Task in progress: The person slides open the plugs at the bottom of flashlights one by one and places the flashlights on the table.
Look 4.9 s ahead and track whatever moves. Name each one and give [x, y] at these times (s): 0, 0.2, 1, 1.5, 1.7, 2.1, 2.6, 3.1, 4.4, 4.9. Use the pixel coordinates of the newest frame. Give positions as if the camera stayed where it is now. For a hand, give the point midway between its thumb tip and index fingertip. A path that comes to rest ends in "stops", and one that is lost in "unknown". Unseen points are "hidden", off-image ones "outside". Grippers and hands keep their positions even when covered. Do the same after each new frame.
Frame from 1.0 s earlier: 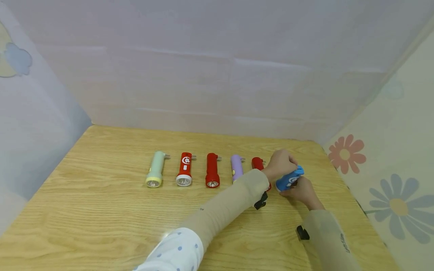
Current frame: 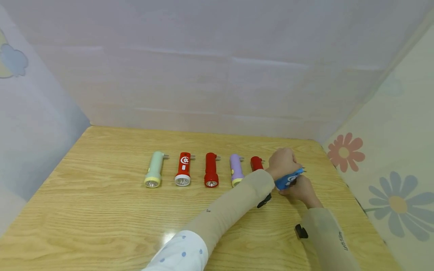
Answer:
blue flashlight: [290, 180] [290, 180] [289, 179] [290, 179] [289, 178] [288, 178] [286, 177] [286, 177] [280, 177] [280, 178]
left hand: [303, 168] [303, 168] [301, 172] [301, 174] [302, 174] [304, 168] [298, 163] [295, 163] [285, 168] [282, 171]

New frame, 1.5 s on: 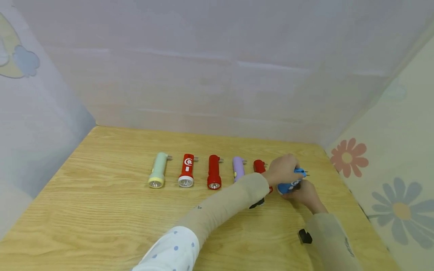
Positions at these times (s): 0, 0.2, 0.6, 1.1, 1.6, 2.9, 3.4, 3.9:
blue flashlight: [292, 182] [292, 181] [291, 182] [289, 181] [289, 181] [282, 180] stops
left hand: [304, 178] [305, 177] [307, 171] [301, 167] [298, 167] [288, 172] [285, 174] [282, 170]

